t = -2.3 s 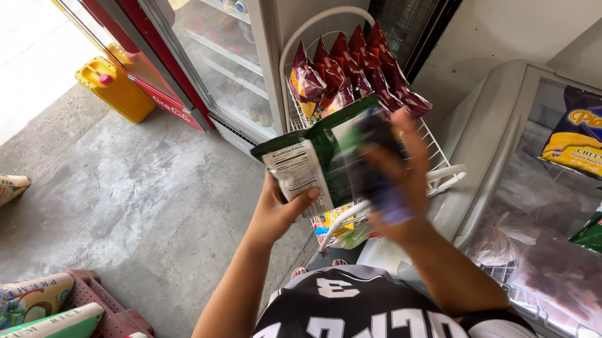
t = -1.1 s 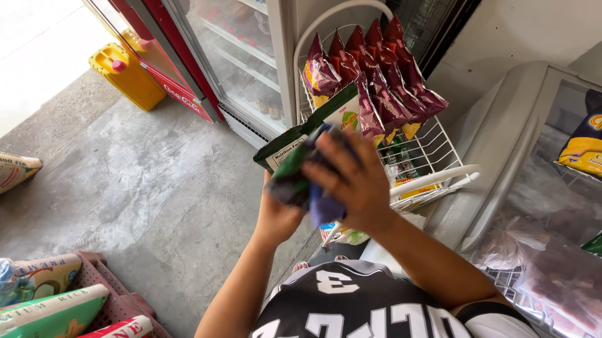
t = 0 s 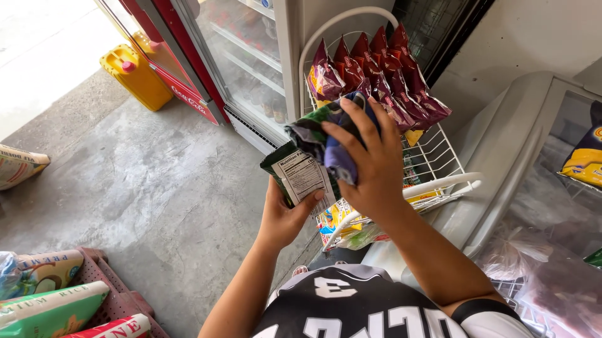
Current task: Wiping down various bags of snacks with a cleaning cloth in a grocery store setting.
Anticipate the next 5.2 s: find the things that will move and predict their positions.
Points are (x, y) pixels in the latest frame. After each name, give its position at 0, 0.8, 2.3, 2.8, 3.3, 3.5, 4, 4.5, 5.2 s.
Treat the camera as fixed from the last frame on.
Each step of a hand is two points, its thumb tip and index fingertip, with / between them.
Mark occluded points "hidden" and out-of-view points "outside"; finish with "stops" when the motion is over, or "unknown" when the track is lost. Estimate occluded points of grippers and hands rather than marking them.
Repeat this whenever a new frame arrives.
green Piattos chip bag: (310, 164) (291, 148) (300, 175) (294, 169) (293, 168) (293, 171) (290, 182) (285, 172) (294, 171)
purple, green and black patterned cloth: (331, 139) (320, 176) (317, 168) (312, 174) (308, 179) (308, 179) (302, 170) (308, 186) (361, 174)
left hand: (323, 202)/(303, 173) (301, 192)/(280, 169) (320, 201)/(319, 189) (313, 203)/(313, 190) (319, 200)/(313, 188) (318, 199)/(312, 186) (318, 199)/(313, 189) (301, 197)/(292, 184) (290, 212)/(285, 183)
right hand: (326, 159)/(319, 122) (320, 207)/(313, 165) (316, 197)/(308, 150) (310, 203)/(304, 161) (306, 202)/(298, 167) (304, 203)/(296, 166) (300, 198)/(288, 159) (307, 214)/(294, 176) (353, 168)/(344, 161)

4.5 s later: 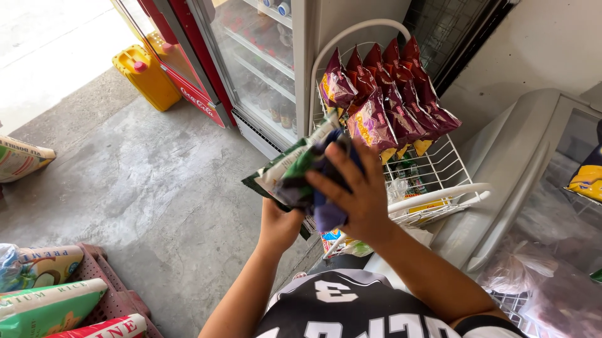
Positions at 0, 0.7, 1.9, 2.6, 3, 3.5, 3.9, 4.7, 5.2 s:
green Piattos chip bag: (295, 169) (303, 169) (301, 174) (287, 166) (256, 166) (260, 170) (267, 154) (315, 176) (323, 176)
purple, green and black patterned cloth: (318, 182) (369, 175) (325, 156) (283, 208) (279, 188) (330, 168) (298, 187) (326, 143) (345, 130)
left hand: (310, 194)/(301, 181) (298, 208)/(293, 181) (325, 200)/(300, 165) (309, 196)/(293, 175) (282, 196)/(269, 179) (248, 186)/(243, 174) (257, 180)/(231, 130) (286, 159)/(312, 153) (310, 171)/(314, 156)
right hand: (316, 210)/(305, 172) (362, 168)/(352, 161) (322, 181)/(313, 143) (286, 229)/(273, 197) (280, 214)/(271, 180) (307, 203)/(317, 170) (284, 194)/(285, 172) (320, 158)/(317, 125) (344, 146)/(342, 118)

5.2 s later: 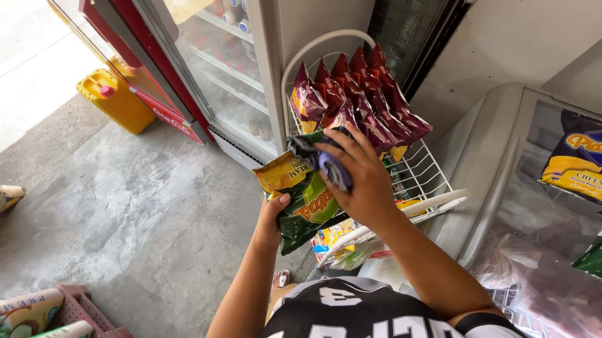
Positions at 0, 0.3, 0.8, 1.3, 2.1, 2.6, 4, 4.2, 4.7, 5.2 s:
green Piattos chip bag: (303, 199) (289, 175) (269, 149) (261, 146) (257, 126) (238, 126) (264, 145) (252, 153) (241, 148) (255, 146)
purple, green and black patterned cloth: (320, 158) (282, 187) (259, 155) (242, 140) (223, 160) (317, 162) (233, 152) (259, 146) (266, 142) (258, 145)
left hand: (289, 196)/(292, 179) (275, 182)/(290, 180) (232, 157)/(278, 118) (241, 144)/(266, 140) (208, 116)/(245, 109) (192, 121)/(223, 103) (254, 164)/(255, 154) (257, 166)/(254, 149) (252, 153)/(246, 139) (254, 158)/(252, 142)
right hand: (320, 173)/(316, 146) (280, 210)/(271, 173) (251, 178)/(249, 139) (232, 155)/(240, 122) (220, 173)/(221, 148) (318, 157)/(321, 157) (221, 166)/(231, 140) (267, 161)/(260, 132) (261, 149)/(264, 125) (256, 153)/(256, 126)

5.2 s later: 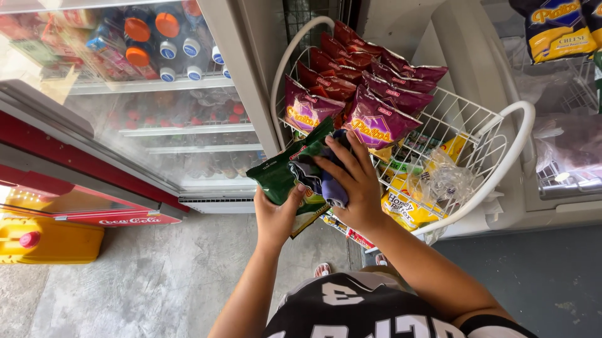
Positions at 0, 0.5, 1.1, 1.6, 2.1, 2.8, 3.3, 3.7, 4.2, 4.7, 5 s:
green Piattos chip bag: (296, 177) (296, 174) (299, 167) (300, 173) (287, 173) (289, 183) (342, 181) (361, 149) (365, 141) stops
purple, green and black patterned cloth: (323, 171) (356, 150) (300, 216) (283, 210) (283, 213) (310, 206) (395, 185) (413, 161) (406, 159) (388, 164) (389, 170)
left hand: (304, 188)/(289, 176) (289, 180)/(276, 171) (256, 174)/(276, 133) (255, 182)/(290, 143) (242, 183)/(285, 160) (248, 188)/(263, 150) (327, 180)/(309, 146) (349, 150)/(327, 119) (354, 140)/(338, 115) (367, 158)/(337, 118) (365, 162)/(332, 125)
right hand: (323, 180)/(311, 154) (351, 155)/(350, 146) (303, 247)/(289, 209) (288, 230)/(264, 206) (287, 236)/(267, 207) (288, 240)/(301, 187) (356, 211)/(370, 174) (380, 170)/(399, 156) (389, 163)/(412, 158) (371, 170)/(396, 164) (386, 181)/(401, 165)

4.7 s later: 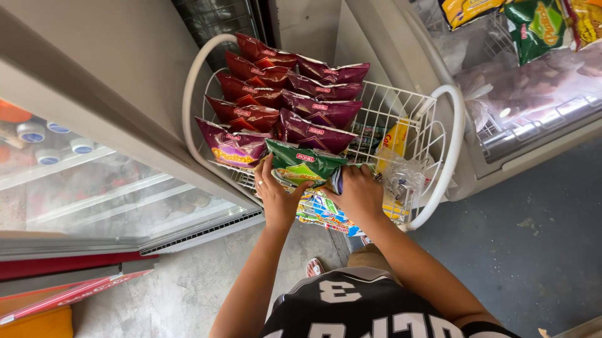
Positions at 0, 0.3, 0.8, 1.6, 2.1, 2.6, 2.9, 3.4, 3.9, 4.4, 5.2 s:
purple, green and black patterned cloth: (339, 179) (342, 184) (357, 222) outside (563, 26) (526, 57) (568, 43) (551, 85) (425, 145) (316, 227) (293, 218)
green Piattos chip bag: (536, 28) (536, 28) (536, 28) (536, 28) (508, 45) (487, 51) (504, 41) (526, 17) (352, 143) (309, 189) (288, 229)
left hand: (315, 183)/(270, 154) (314, 187)/(267, 162) (314, 194)/(269, 168) (547, 29)/outside (481, 61)/(468, 59) (498, 52)/(475, 47) (533, 34)/(500, 25) outside (348, 163)/(343, 148) (311, 222)/(305, 193) (257, 242)/(267, 218)
right hand: (324, 190)/(347, 177) (342, 196)/(352, 177) (351, 238)/(355, 215) (585, 97)/outside (546, 42)/(568, 19) (513, 70)/(521, 54) (548, 47)/(561, 32) (549, 96)/(534, 63) (431, 173)/(404, 130) (328, 253)/(303, 225) (303, 229)/(278, 212)

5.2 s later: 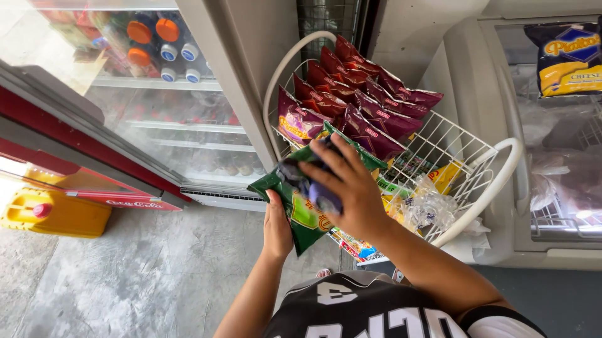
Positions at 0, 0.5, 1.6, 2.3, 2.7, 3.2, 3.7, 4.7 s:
purple, green and black patterned cloth: (310, 178) (296, 187) (281, 210) (278, 219) (271, 224) (268, 232) (294, 231) (299, 215)
green Piattos chip bag: (301, 199) (284, 199) (284, 185) (265, 178) (268, 180) (283, 186) (279, 190) (255, 201)
left hand: (272, 197)/(289, 184) (257, 193)/(269, 158) (252, 180)/(279, 167) (216, 181)/(260, 168) (234, 183)/(266, 168) (247, 191)/(278, 171) (237, 184)/(264, 156) (207, 171)/(252, 165)
right hand: (314, 194)/(300, 165) (302, 202)/(284, 171) (285, 233)/(263, 204) (283, 248)/(262, 214) (272, 246)/(253, 219) (265, 252)/(243, 228) (292, 250)/(271, 235) (295, 232)/(282, 204)

